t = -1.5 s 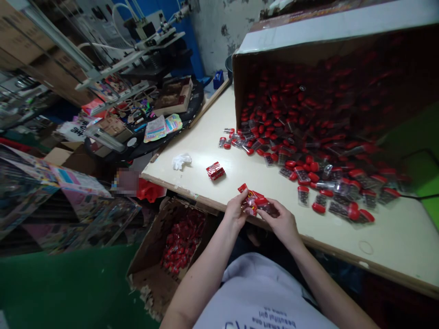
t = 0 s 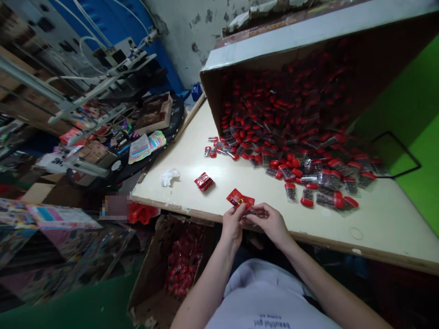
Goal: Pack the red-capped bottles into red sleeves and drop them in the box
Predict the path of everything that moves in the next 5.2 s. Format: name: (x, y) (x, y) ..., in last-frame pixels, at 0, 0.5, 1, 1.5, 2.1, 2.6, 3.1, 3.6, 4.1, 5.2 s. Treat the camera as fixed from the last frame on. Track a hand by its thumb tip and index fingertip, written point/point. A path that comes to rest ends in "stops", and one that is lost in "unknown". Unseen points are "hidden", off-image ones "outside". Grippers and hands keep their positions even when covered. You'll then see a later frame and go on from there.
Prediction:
small red-capped bottle: (290, 191) (290, 191) (290, 191) (290, 191) (290, 191) (290, 191) (290, 191) (269, 205) (251, 201) (252, 215)
red printed sleeve: hidden hidden hidden hidden hidden (243, 206) (243, 206) (239, 209) (235, 212) (231, 211)
left hand: (245, 204)/(246, 204) (245, 204)/(246, 205) (245, 206)/(248, 207) (249, 209)/(251, 209) (250, 216)/(252, 213) (247, 215)/(249, 213) unknown
right hand: (249, 216)/(251, 210) (249, 214)/(250, 210) (247, 216)/(249, 210) (252, 218)/(255, 210) (252, 221)/(250, 205) (249, 220)/(247, 204) (288, 195)/(297, 187) (267, 211)/(271, 207) (252, 206)/(253, 203) (252, 218)/(254, 213)

